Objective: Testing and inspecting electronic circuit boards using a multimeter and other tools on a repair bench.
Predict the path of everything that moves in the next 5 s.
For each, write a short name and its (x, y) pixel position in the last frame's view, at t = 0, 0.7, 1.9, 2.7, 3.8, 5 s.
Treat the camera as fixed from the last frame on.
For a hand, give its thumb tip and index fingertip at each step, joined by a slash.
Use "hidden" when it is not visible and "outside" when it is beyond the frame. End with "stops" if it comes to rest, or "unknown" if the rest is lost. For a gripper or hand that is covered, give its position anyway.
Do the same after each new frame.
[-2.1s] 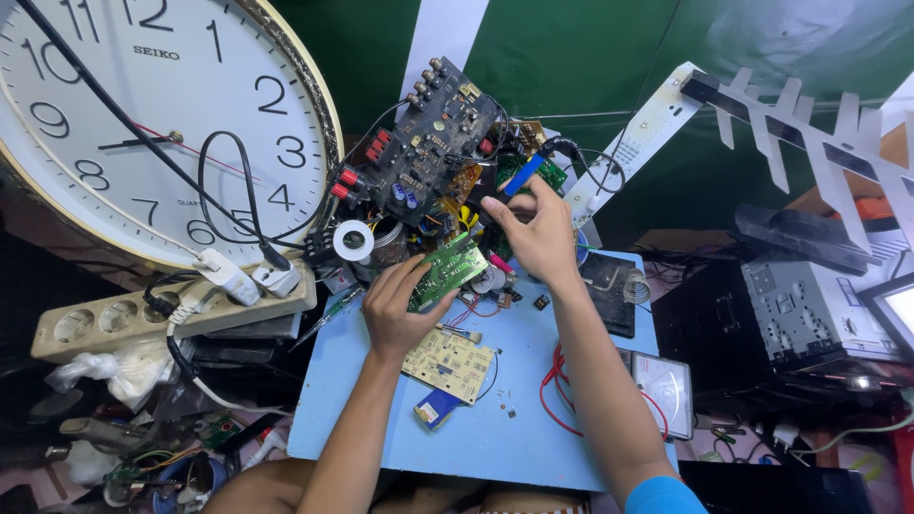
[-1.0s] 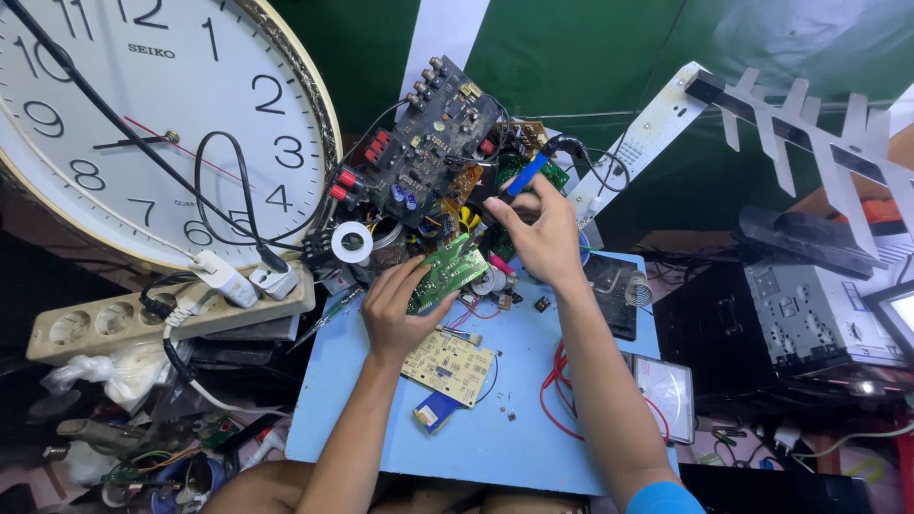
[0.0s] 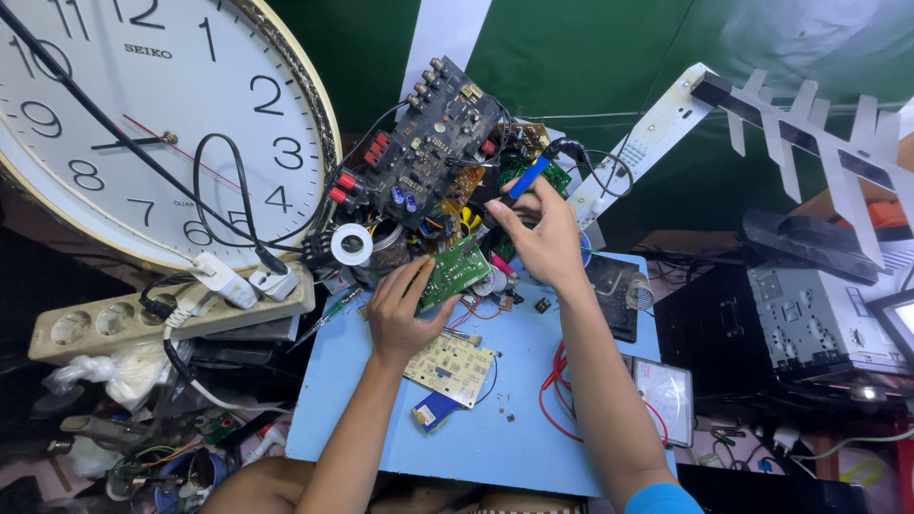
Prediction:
green circuit board: (451, 273) (453, 272) (459, 276) (455, 274) (449, 272) (457, 295)
blue-handled soldering iron: (521, 184) (521, 184) (522, 183) (529, 186) (526, 188) (550, 229)
left hand: (458, 293)/(434, 263) (453, 295)/(425, 262) (461, 295)/(429, 265) (455, 294)/(425, 266) (452, 292)/(426, 264) (460, 317)/(436, 274)
right hand: (493, 203)/(505, 189) (491, 203)/(506, 189) (497, 207)/(508, 195) (505, 202)/(517, 187) (496, 207)/(509, 192) (515, 237)/(523, 228)

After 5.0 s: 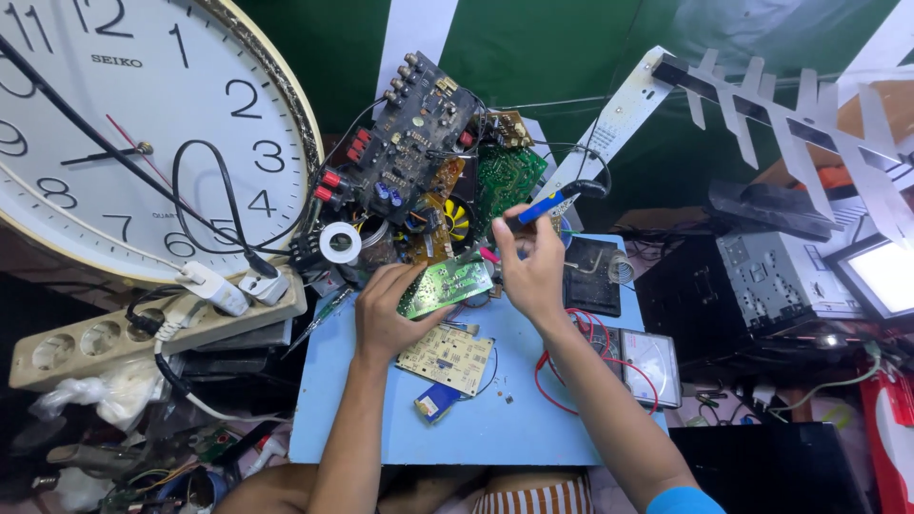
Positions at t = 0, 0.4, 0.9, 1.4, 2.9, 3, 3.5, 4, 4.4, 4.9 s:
blue-handled soldering iron: (531, 213) (535, 230) (498, 190) (509, 184) (504, 191) (504, 191) (503, 190) (501, 194) (489, 202) (486, 202)
right hand: (499, 222)/(506, 214) (506, 240)/(508, 223) (482, 201)/(481, 203) (489, 200)/(490, 189) (485, 198)/(483, 190) (485, 198)/(483, 190) (483, 197)/(482, 192) (484, 208)/(481, 196) (475, 222)/(471, 209) (469, 222)/(470, 211)

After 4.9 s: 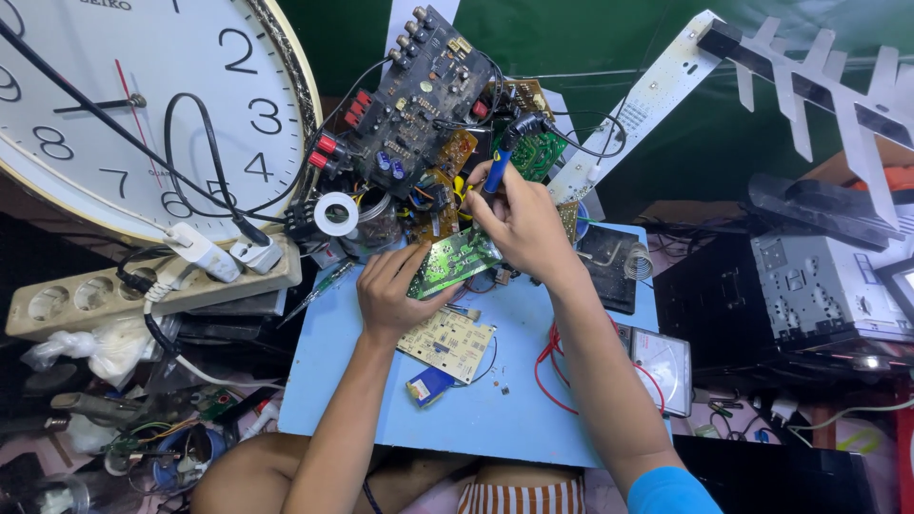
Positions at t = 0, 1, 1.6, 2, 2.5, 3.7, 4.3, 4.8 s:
blue-handled soldering iron: (493, 180) (495, 178) (509, 169) (512, 168) (505, 170) (500, 175) stops
right hand: (473, 200)/(475, 188) (475, 199)/(477, 187) (486, 183)/(488, 175) (487, 182)/(489, 172) (484, 186)/(486, 171) (479, 191)/(478, 174) stops

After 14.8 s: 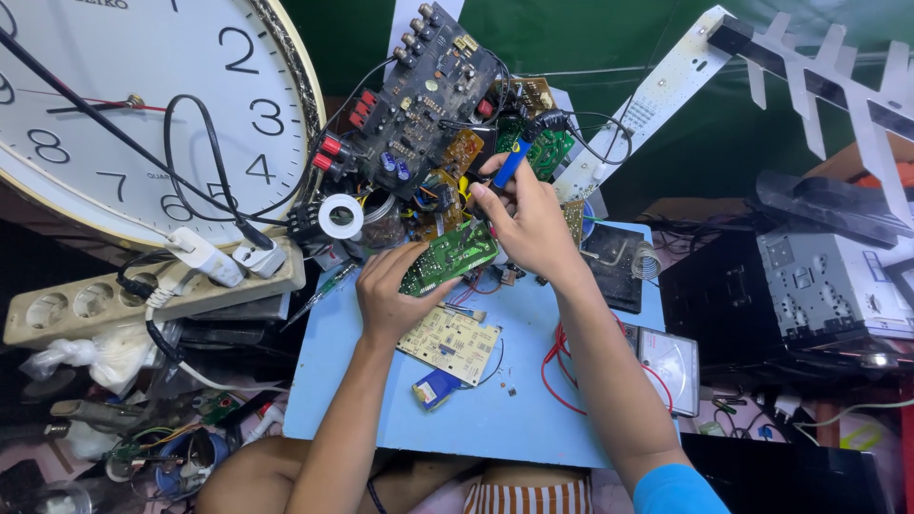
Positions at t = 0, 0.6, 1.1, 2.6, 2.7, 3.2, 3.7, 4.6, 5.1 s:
blue-handled soldering iron: (507, 170) (506, 169) (507, 169) (503, 172) (504, 172) (505, 170) (508, 168) (497, 175) (472, 190)
left hand: (456, 276)/(429, 246) (456, 274)/(429, 245) (458, 276)/(428, 246) (454, 273)/(438, 249) (455, 274)/(439, 250) (455, 273)/(444, 252) (455, 271)/(444, 253) (457, 273)/(432, 232) (457, 273)/(407, 222)
right hand: (480, 188)/(486, 177) (477, 186)/(484, 175) (477, 186)/(486, 175) (475, 190)/(482, 175) (477, 189)/(483, 174) (476, 187)/(485, 174) (477, 184)/(483, 169) (470, 191)/(476, 175) (444, 207)/(454, 191)

